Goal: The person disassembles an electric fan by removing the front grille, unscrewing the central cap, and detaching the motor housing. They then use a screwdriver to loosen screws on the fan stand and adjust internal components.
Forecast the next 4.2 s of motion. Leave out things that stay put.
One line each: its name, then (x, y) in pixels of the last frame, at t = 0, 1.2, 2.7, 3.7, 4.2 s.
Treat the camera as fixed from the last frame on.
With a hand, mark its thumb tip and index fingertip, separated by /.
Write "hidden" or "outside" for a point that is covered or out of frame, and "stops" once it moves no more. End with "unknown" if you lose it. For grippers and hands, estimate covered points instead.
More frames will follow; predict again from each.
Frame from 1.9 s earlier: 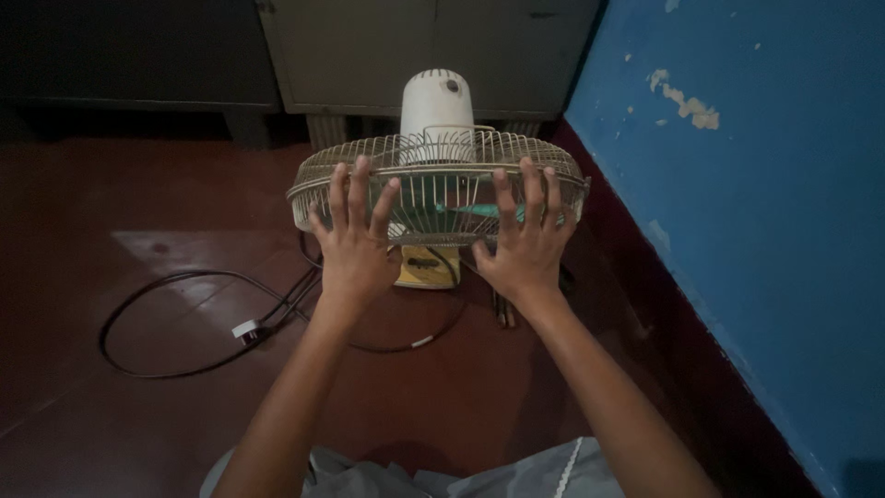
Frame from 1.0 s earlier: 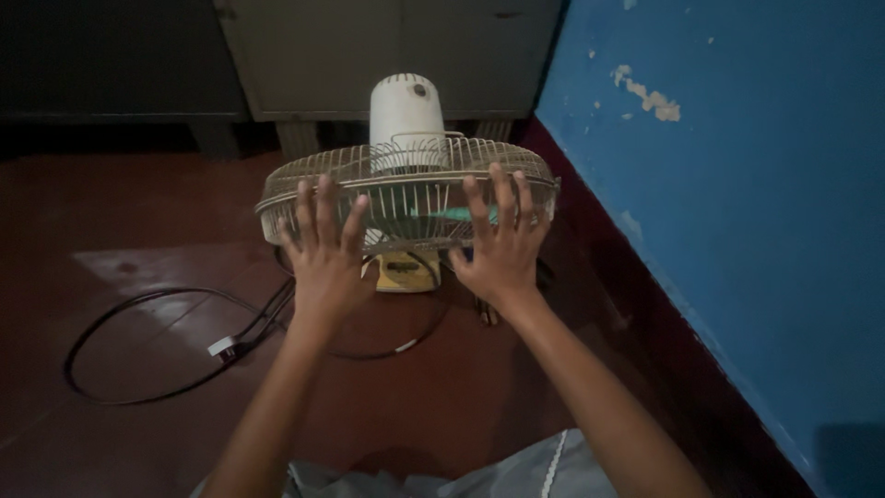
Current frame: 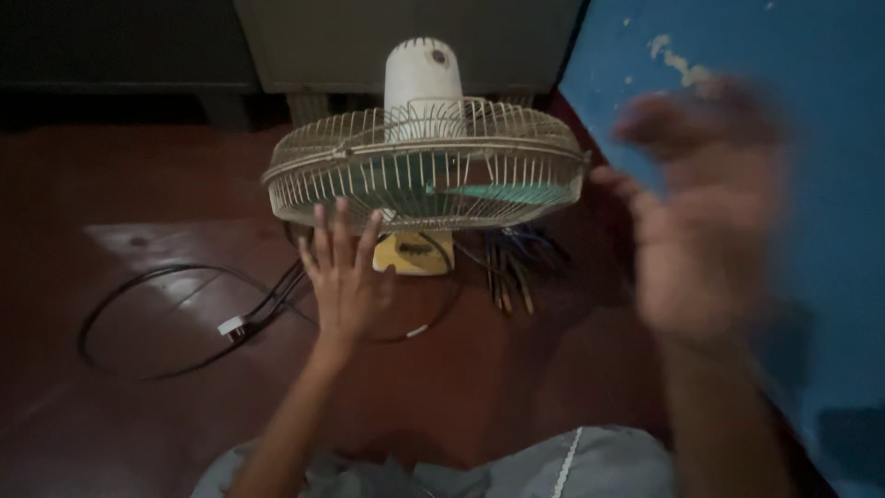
table fan with green blades: (426, 173) (407, 187) (409, 188) (399, 134) (403, 140)
left hand: (392, 266)/(374, 212) (408, 284)/(413, 285) (375, 297)/(379, 300) (376, 289)/(370, 310) (387, 286)/(378, 292)
right hand: (660, 221)/(672, 137) (739, 276)/(708, 234) (531, 226)/(572, 129) (517, 46)/(534, 5) (543, 32)/(545, 29)

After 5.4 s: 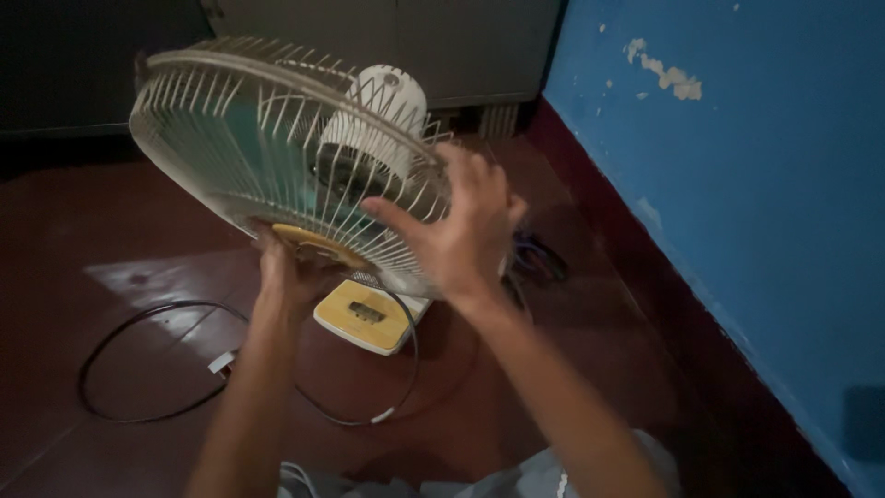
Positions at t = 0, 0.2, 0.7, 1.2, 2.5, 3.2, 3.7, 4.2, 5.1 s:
table fan with green blades: (325, 180) (323, 203) (345, 222) (337, 221) (331, 215) (339, 207) (338, 197) (338, 184) (339, 186)
left hand: (260, 223)/(317, 223) (269, 236)/(310, 236) (256, 263)/(281, 259) (278, 213)/(184, 244) (162, 166)/(177, 152) (253, 198)/(186, 169) (265, 215)/(200, 150) (231, 186)/(193, 116) (263, 195)/(174, 160)
right hand: (368, 212)/(430, 163) (332, 274)/(396, 218) (355, 309)/(412, 266) (370, 306)/(413, 259) (417, 181)/(451, 140) (419, 129)/(442, 110) (423, 135)/(452, 110) (408, 162)/(430, 84) (507, 270)/(517, 262)

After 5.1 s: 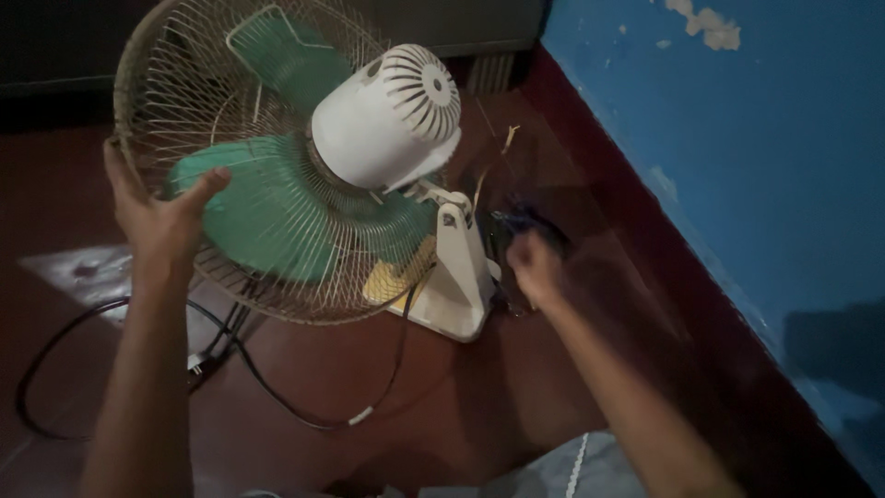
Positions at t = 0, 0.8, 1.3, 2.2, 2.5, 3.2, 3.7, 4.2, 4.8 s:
table fan with green blades: (318, 166) (321, 165) (314, 164) (358, 172) (364, 164) (380, 177) (374, 170) stops
brown-handled pliers: hidden (518, 291) (557, 274) (573, 281) (573, 281) (573, 281) (542, 270) (547, 286) (556, 312)
left hand: (226, 181)/(106, 141) (195, 160)/(120, 107) (181, 158)/(90, 98) (471, 264)/(417, 229) (452, 254)/(431, 239) (452, 256)/(438, 249) (456, 257)/(439, 254) stops
right hand: (511, 251)/(520, 242) (502, 333)/(507, 336) (527, 304)/(537, 288) (419, 318)/(429, 268) (441, 319)/(449, 267) (640, 436)/(628, 381) (529, 265)/(531, 261) (517, 277)/(524, 273) (570, 283)/(573, 282)

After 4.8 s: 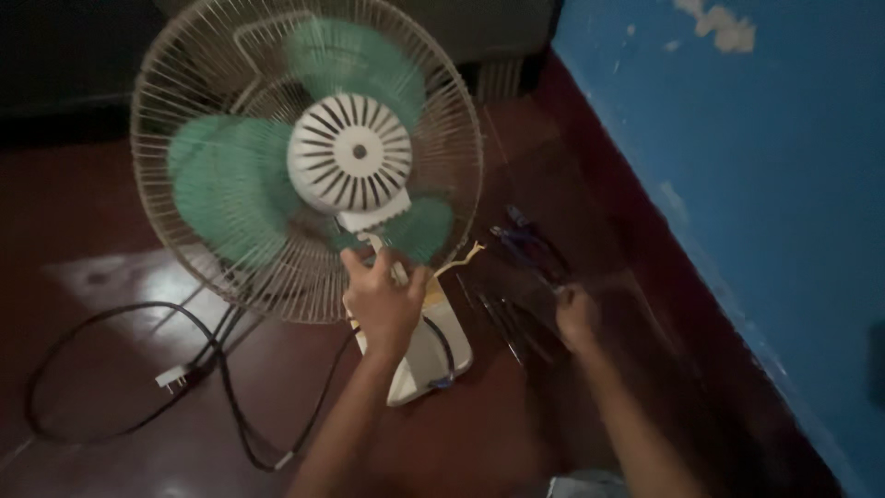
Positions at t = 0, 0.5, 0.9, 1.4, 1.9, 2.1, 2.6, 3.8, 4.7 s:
table fan with green blades: (332, 180) (348, 190) (347, 194) stops
green-handled screwdriver: (564, 293) (482, 222) (416, 199) (410, 199) (406, 194) (402, 192) (402, 190) (402, 179) (410, 181)
left hand: (421, 269)/(398, 260) (423, 285)/(401, 269) stops
right hand: (559, 292)/(563, 291) (477, 229)/(485, 217) (408, 196)/(422, 186) (410, 209)/(416, 191) (414, 212)/(415, 199) (411, 213)/(408, 200) (412, 215)/(406, 196) (392, 199)/(413, 169) (399, 185)/(419, 174)

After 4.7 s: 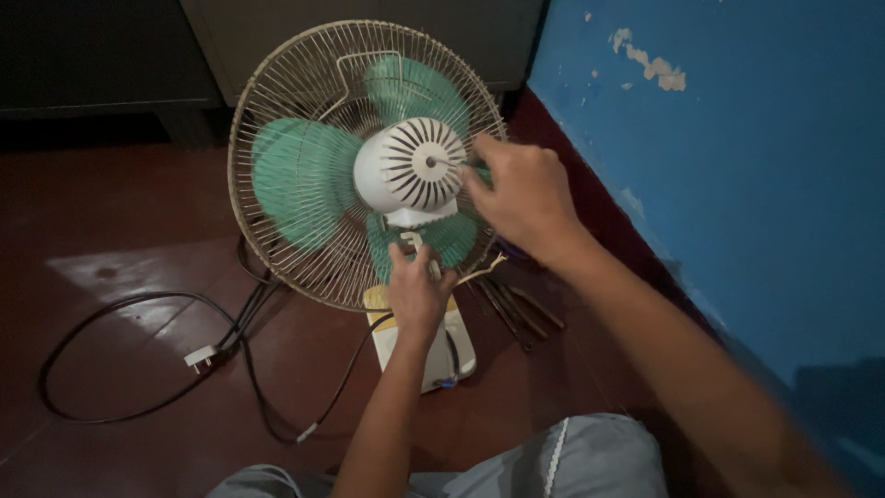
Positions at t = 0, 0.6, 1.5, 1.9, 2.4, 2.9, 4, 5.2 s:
green-handled screwdriver: (470, 169) (470, 171) (463, 171) (452, 186) (439, 176) (431, 169) (427, 170) (469, 163)
right hand: (463, 171)/(476, 164) (460, 175)/(473, 166) (463, 179)/(475, 160) (476, 193)/(473, 173) (449, 185)/(435, 161) (446, 175)/(435, 157) (439, 179)/(439, 153) (465, 177)/(473, 160)

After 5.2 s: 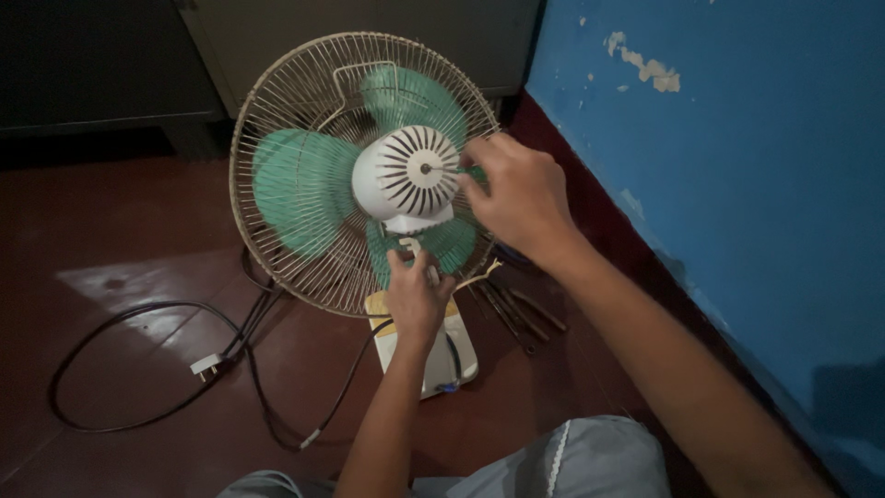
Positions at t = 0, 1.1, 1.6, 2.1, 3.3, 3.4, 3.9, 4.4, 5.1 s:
green-handled screwdriver: (465, 170) (455, 171) (442, 171) (449, 172) (449, 167) (449, 168) (446, 165) (437, 175) (511, 179)
right hand: (461, 183)/(469, 167) (459, 181)/(452, 156) (458, 182)/(462, 175) (449, 182)/(455, 163) (451, 166)/(465, 168) (447, 169)/(462, 165) (457, 167)/(444, 143) (427, 179)/(434, 167) (490, 174)/(487, 175)

